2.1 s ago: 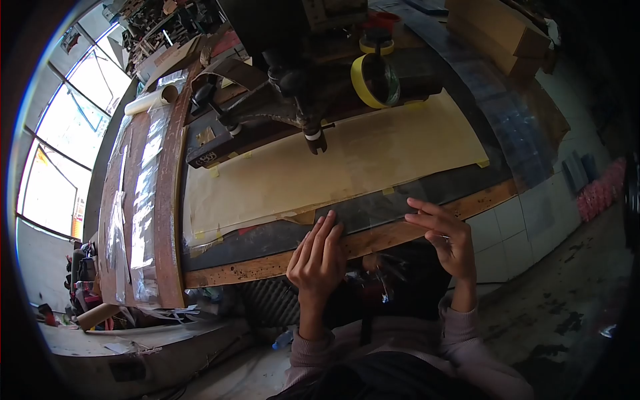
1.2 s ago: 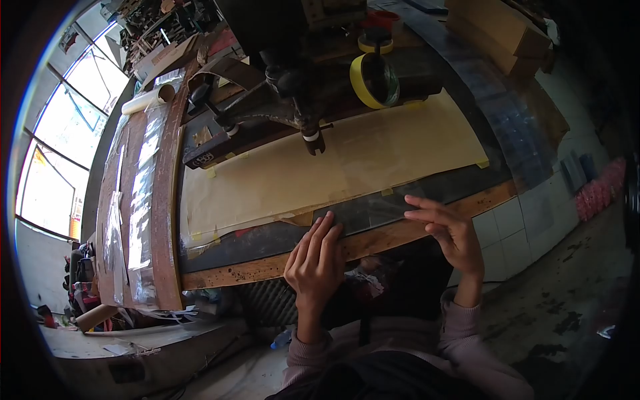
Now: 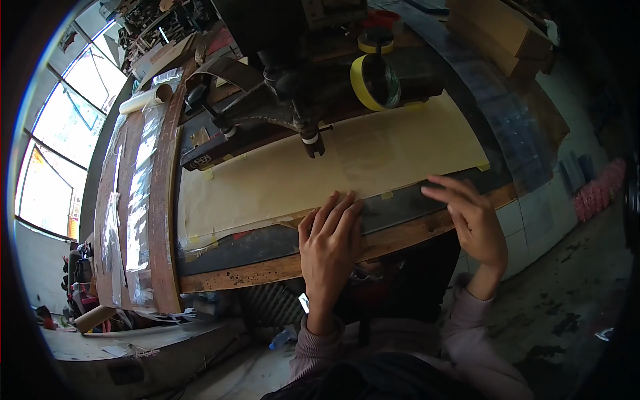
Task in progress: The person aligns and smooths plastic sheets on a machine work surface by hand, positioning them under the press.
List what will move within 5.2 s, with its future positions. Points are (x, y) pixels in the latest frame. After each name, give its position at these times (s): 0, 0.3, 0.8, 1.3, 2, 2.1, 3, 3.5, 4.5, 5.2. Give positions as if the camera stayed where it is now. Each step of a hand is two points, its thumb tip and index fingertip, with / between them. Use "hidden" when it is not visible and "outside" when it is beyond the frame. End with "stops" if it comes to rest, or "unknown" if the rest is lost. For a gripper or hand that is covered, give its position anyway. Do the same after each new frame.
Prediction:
clear plastic sheet: (380, 208) (376, 206) (373, 205) (371, 204) (368, 200) (368, 200) (369, 216) (370, 216) (370, 231) (366, 244)
left hand: (356, 219)/(357, 201) (357, 219)/(355, 202) (353, 221)/(353, 204) (347, 218)/(348, 199) (344, 217)/(349, 202) (344, 218)/(349, 202) (355, 244)/(359, 244) (354, 244)/(359, 243) (348, 258)/(349, 248) (342, 248)/(328, 230)
right hand: (446, 207)/(427, 187) (372, 194)/(375, 163) (361, 209)/(368, 170) (361, 206)/(364, 168) (360, 209)/(363, 167) (359, 209)/(363, 167) (390, 229)/(391, 221) (391, 230)/(390, 222) (379, 262)/(383, 226) (398, 247)/(394, 218)

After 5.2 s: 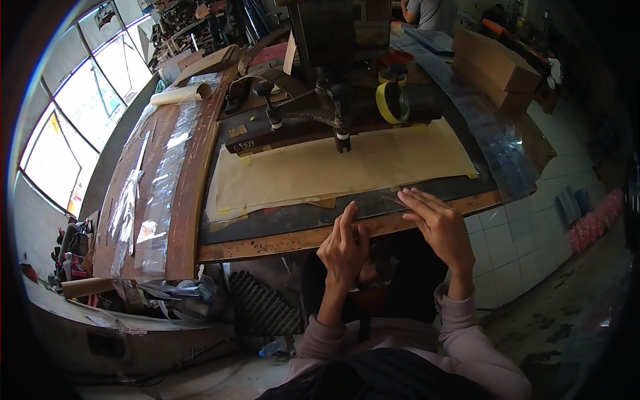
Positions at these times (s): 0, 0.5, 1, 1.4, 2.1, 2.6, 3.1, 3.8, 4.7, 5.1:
clear plastic sheet: (380, 215) (385, 210) (385, 219) (382, 208) (380, 209) (380, 199) (386, 191) (387, 200) (384, 181) (384, 181)
left hand: (359, 222)/(351, 202) (360, 219)/(351, 201) (382, 232)/(382, 225) (384, 233)/(382, 226) (382, 233)/(382, 224) (372, 202)/(377, 174) (374, 202)/(373, 174) (386, 219)/(373, 186) (373, 165)/(362, 141) (375, 165)/(369, 142)
right hand: (405, 216)/(402, 192) (426, 207)/(423, 186) (401, 210)/(401, 192) (381, 178)/(376, 157) (383, 175)/(378, 169) (386, 190)/(384, 180) (393, 192)/(397, 172) (394, 206)/(402, 181) (382, 156)/(390, 137) (383, 155)/(389, 140)

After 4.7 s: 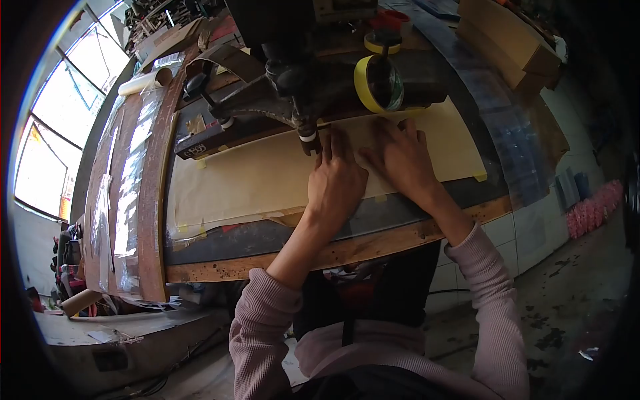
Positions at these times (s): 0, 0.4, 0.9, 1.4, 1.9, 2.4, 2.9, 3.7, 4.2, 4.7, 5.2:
left hand: (354, 164)/(339, 132) (355, 165)/(347, 134) (358, 164)/(344, 131) (359, 162)/(347, 133) (356, 159)/(347, 129) (356, 155)/(347, 129) (365, 156)/(352, 132) stops
right hand: (365, 151)/(377, 125) (366, 151)/(375, 129) (370, 144)/(374, 128) (371, 144)/(374, 126) (372, 142)/(374, 126) (370, 145)/(372, 124) (378, 150)/(374, 131) stops

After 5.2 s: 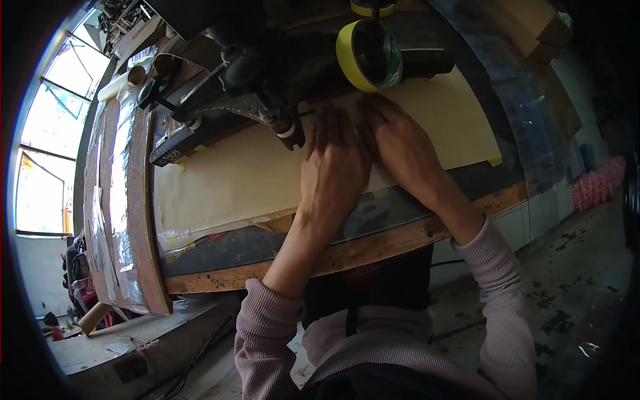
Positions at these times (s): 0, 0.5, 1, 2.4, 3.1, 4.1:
clear plastic sheet: (370, 186) (373, 186) (372, 187) (361, 223) (361, 223) (383, 279)
left hand: (358, 142)/(339, 113) (361, 142)/(339, 112) (362, 144)/(342, 111) (361, 270)/(366, 258) (364, 270)/(367, 256) (374, 314)/(377, 290)
right hand: (375, 128)/(368, 104) (370, 126)/(365, 103) (376, 131)/(368, 107) (389, 247)/(383, 227) (391, 246)/(386, 227) (416, 282)/(412, 283)

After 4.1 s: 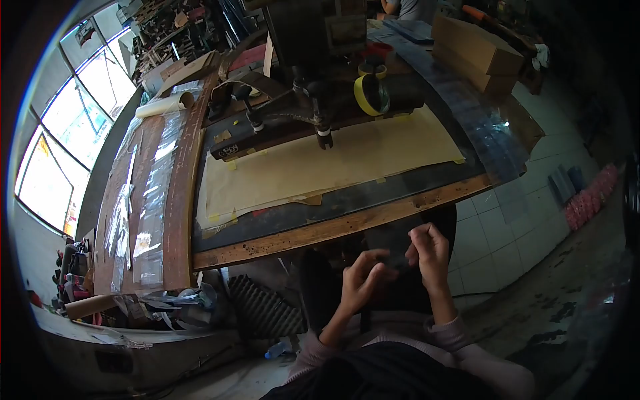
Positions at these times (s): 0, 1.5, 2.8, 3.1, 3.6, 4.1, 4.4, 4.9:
clear plastic sheet: (388, 235) (378, 189) (357, 197) (276, 281) (271, 288) (289, 200) (317, 197) (336, 193)
left hand: (384, 265)/(384, 251) (355, 182)/(347, 145) (334, 175)/(333, 147) (160, 242)/(140, 219) (110, 291)/(104, 280) (65, 259)/(60, 244) (364, 203)/(372, 172) (399, 215)/(399, 182)
right hand: (412, 231)/(411, 238) (418, 170)/(407, 158) (412, 179)/(381, 168) (361, 294)/(352, 284) (409, 281)/(413, 274) (363, 168)/(368, 146) (410, 181)/(412, 167) (418, 186)/(415, 172)

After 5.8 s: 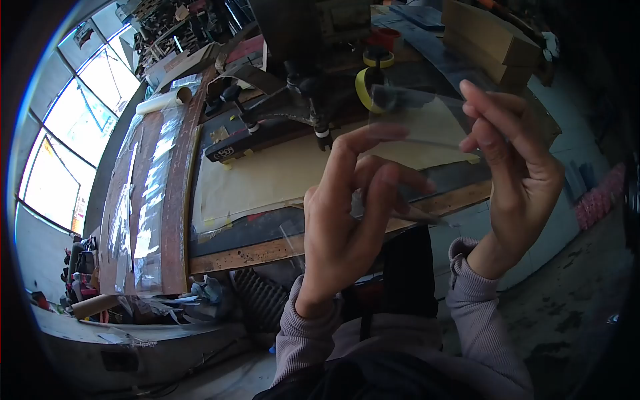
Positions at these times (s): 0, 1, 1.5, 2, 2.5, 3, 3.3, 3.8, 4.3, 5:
clear plastic sheet: (405, 175) (421, 202) (416, 192) (423, 188) (418, 207) (396, 255) (388, 275) (290, 307) (210, 282) (209, 304)
left hand: (392, 160)/(395, 140) (359, 182)/(373, 165) (280, 200)/(308, 174) (295, 199)/(320, 174) (335, 196)/(351, 172) (350, 242)/(352, 239) (356, 259)/(361, 262) (275, 312)/(269, 290) (216, 338)/(200, 318) (206, 336)/(196, 337)
right hand: (481, 123)/(470, 86) (527, 166)/(517, 85) (509, 179)/(470, 162) (507, 164)/(479, 152) (513, 169)/(498, 154) (448, 224)/(438, 223) (421, 246)/(414, 251) (314, 309)/(307, 302) (232, 290)/(228, 260) (221, 306)/(232, 298)

